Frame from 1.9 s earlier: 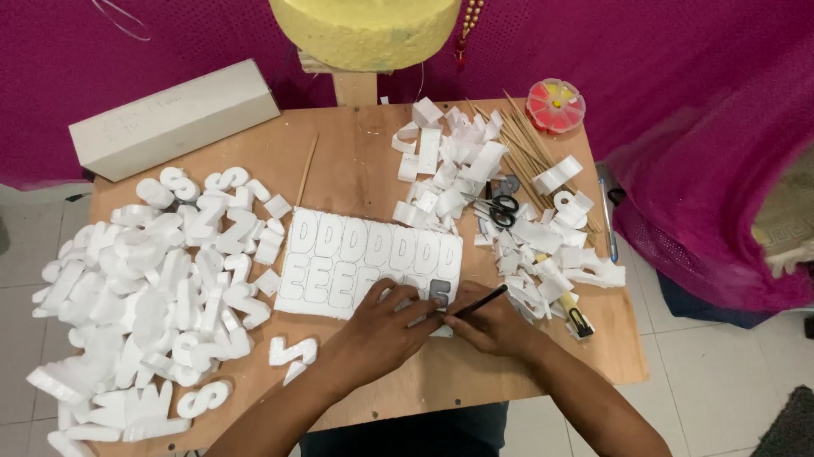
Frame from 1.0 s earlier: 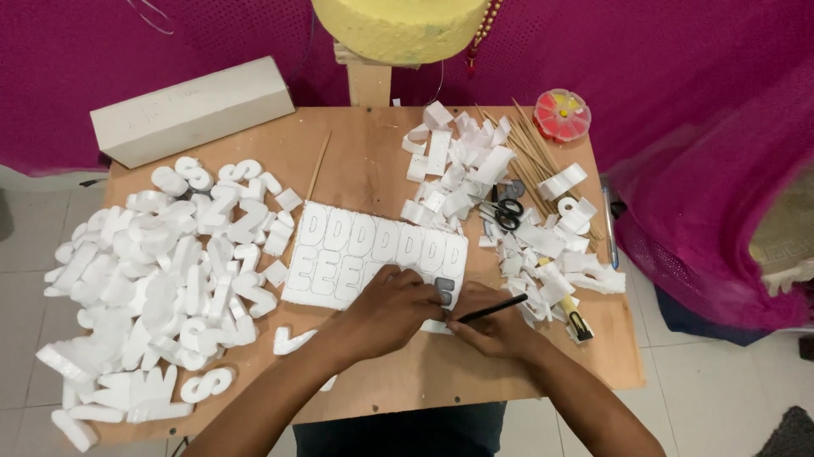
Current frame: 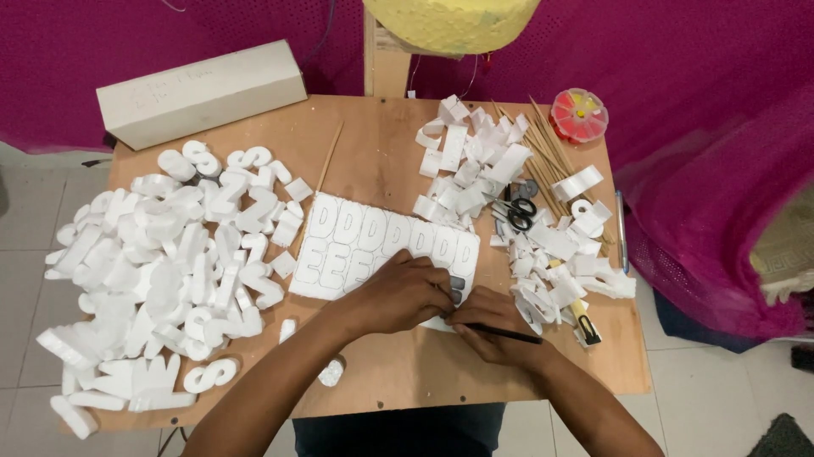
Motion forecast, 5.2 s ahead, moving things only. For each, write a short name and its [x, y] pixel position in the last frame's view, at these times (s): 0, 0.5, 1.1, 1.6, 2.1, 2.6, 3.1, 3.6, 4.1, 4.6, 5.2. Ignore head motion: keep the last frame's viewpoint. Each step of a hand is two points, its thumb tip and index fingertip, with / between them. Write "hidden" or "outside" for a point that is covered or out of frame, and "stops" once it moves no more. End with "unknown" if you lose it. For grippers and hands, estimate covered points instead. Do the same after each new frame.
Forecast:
black pen: [500, 333] [499, 330] [499, 328] [500, 328] [500, 327] [500, 327] [500, 326] [500, 325] [501, 325] [501, 325] [536, 312]
right hand: [455, 324]/[448, 324] [453, 324]/[447, 323] [454, 322]/[449, 323] [457, 320]/[450, 322] [458, 320]/[452, 324] [459, 321]/[455, 324] [459, 321]/[456, 324] [461, 319]/[458, 325] [461, 320]/[457, 325] [463, 320]/[458, 325] [488, 306]/[474, 309]

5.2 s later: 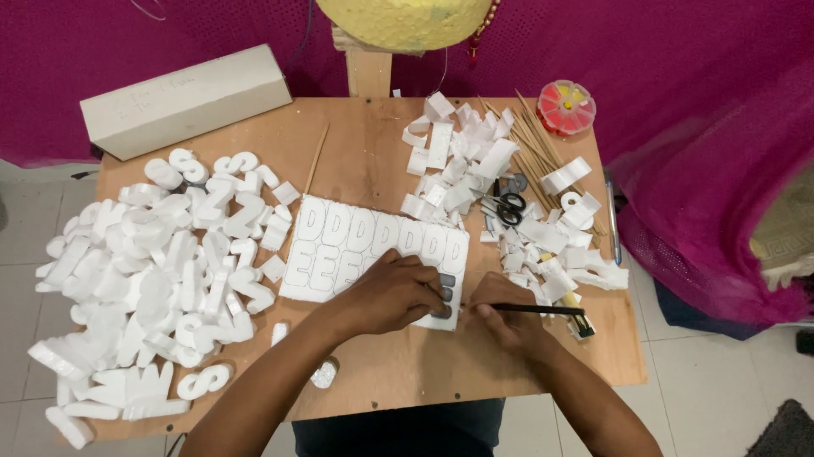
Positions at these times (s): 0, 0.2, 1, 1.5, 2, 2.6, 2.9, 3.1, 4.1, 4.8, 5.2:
black pen: [524, 307] [500, 320] [489, 326] [490, 321] [444, 274] [440, 276] [439, 277] [440, 277] [441, 276] [441, 274] [447, 268]
left hand: [431, 310]/[440, 313] [431, 309]/[441, 313] [457, 374]/[467, 345] [482, 376]/[466, 331] stops
right hand: [476, 303]/[463, 306] [464, 296]/[453, 295] [455, 303]/[449, 298] [456, 306]/[446, 297] [423, 297]/[430, 305] [416, 300]/[428, 310] [417, 301]/[428, 311] [418, 301]/[428, 311] [418, 299]/[430, 308] [417, 296]/[428, 308] [423, 289]/[432, 300]

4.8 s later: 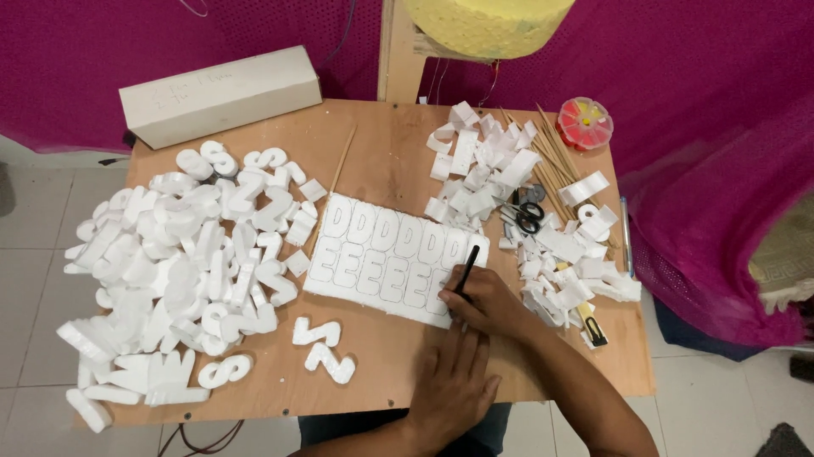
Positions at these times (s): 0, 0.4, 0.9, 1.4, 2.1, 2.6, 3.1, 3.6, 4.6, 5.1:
black pen: [466, 275] [472, 270] [481, 263] [490, 276] [488, 283] [489, 281] [488, 276] [484, 270] [475, 269] [498, 259]
right hand: [442, 296]/[451, 308] [449, 290]/[455, 301] [456, 280]/[456, 294] [454, 289]/[454, 299] [449, 300]/[452, 308] [451, 295]/[453, 307] [452, 289]/[455, 305] [453, 286]/[460, 297] [448, 284]/[454, 293] [462, 273]/[463, 289]

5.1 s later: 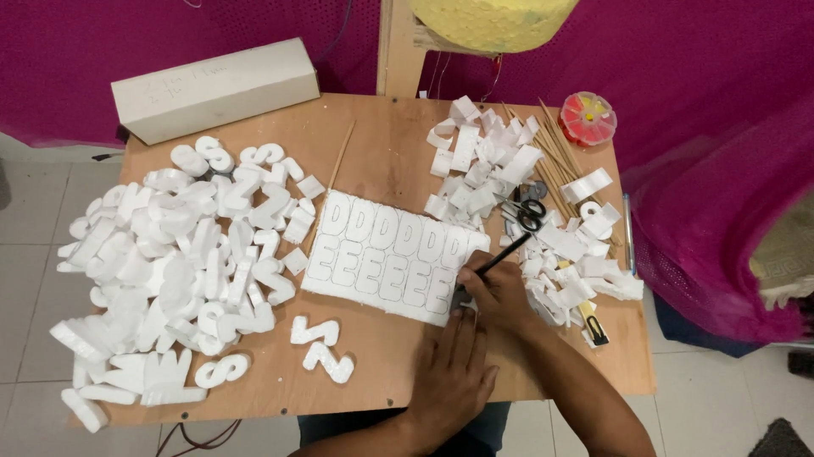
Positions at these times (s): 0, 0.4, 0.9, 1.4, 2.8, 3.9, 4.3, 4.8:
black pen: [499, 258] [502, 258] [497, 257] [478, 263] [480, 255] [503, 252] [500, 252] [481, 255]
left hand: [495, 363]/[481, 325] [497, 362]/[483, 320] [496, 349]/[482, 313] [494, 346]/[480, 320] [495, 348]/[480, 316] [499, 346]/[475, 306] [496, 337]/[473, 302] [496, 336]/[473, 303]
right hand: [462, 271]/[464, 287] [467, 266]/[468, 283] [465, 265]/[464, 279] [449, 279]/[453, 282] [453, 269]/[455, 273] [470, 257]/[466, 270] [467, 259]/[465, 273] [451, 270]/[457, 277]

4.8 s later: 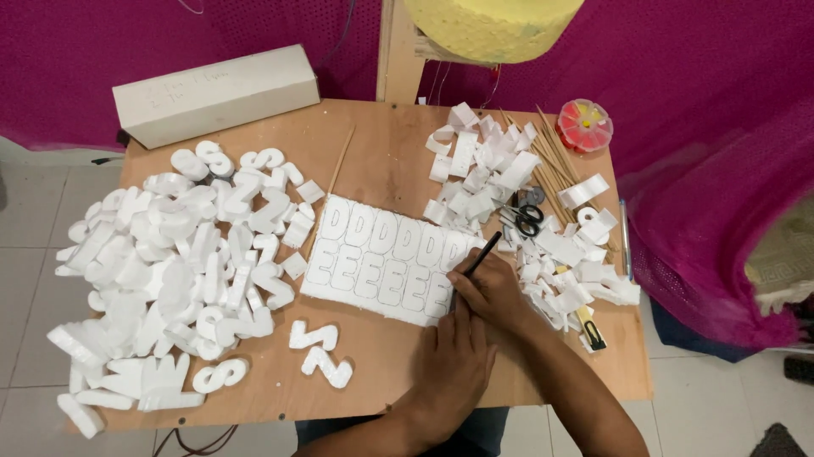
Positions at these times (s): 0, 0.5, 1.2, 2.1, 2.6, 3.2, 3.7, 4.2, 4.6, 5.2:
black pen: [480, 259] [481, 257] [482, 252] [487, 247] [500, 242] [505, 252] stops
left hand: [495, 340]/[472, 307] [494, 340]/[472, 316] [497, 338]/[472, 305] [495, 337]/[472, 308] [495, 336]/[471, 301] [492, 328]/[470, 292] stops
right hand: [450, 275]/[455, 282] [451, 271]/[455, 277] [454, 266]/[455, 269] [457, 258]/[460, 265] [470, 252]/[473, 272] [469, 257]/[469, 273] [462, 260]/[464, 279] [465, 261]/[469, 279] [467, 260]/[468, 277] [470, 260]/[474, 279]

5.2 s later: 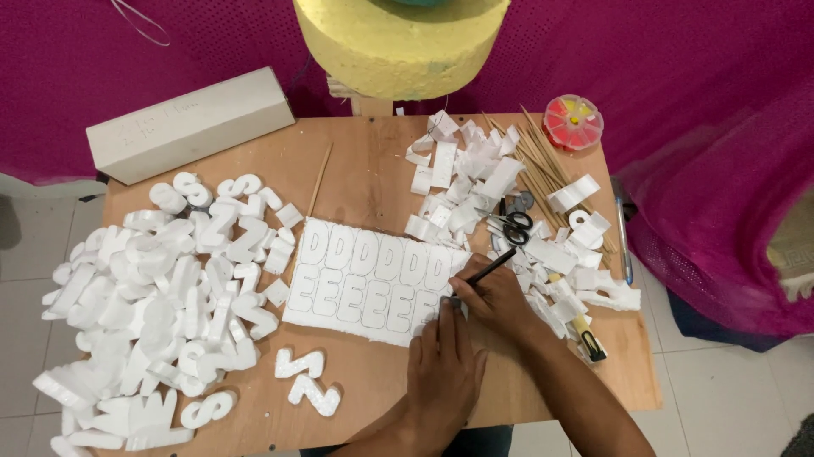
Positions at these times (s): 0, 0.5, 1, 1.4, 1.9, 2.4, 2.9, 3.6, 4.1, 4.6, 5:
black pen: [486, 270] [484, 270] [484, 269] [484, 270] [483, 270] [483, 270] [483, 270] [483, 273] [484, 273] [499, 264] [496, 292]
gray letter E stencil: [450, 306] [451, 307] [450, 306] [451, 306] [450, 307] [450, 307] [450, 306] [450, 306] [450, 306] [450, 307] [451, 337]
left hand: [484, 347]/[457, 308] [485, 345]/[457, 309] [482, 343]/[456, 306] [482, 343]/[457, 304] [483, 341]/[457, 305] [484, 342]/[457, 305] [483, 342]/[456, 304] [482, 342]/[457, 305] [480, 343]/[457, 306] [471, 337]/[455, 305] [446, 368]/[458, 346]
right hand: [452, 279]/[460, 297] [454, 279]/[462, 294] [456, 278]/[468, 295] [457, 278]/[471, 296] [456, 279]/[468, 294] [456, 279]/[467, 295] [455, 278]/[466, 293] [450, 279]/[459, 296] [450, 277]/[460, 300] [464, 269]/[470, 291] [460, 279]/[450, 273]

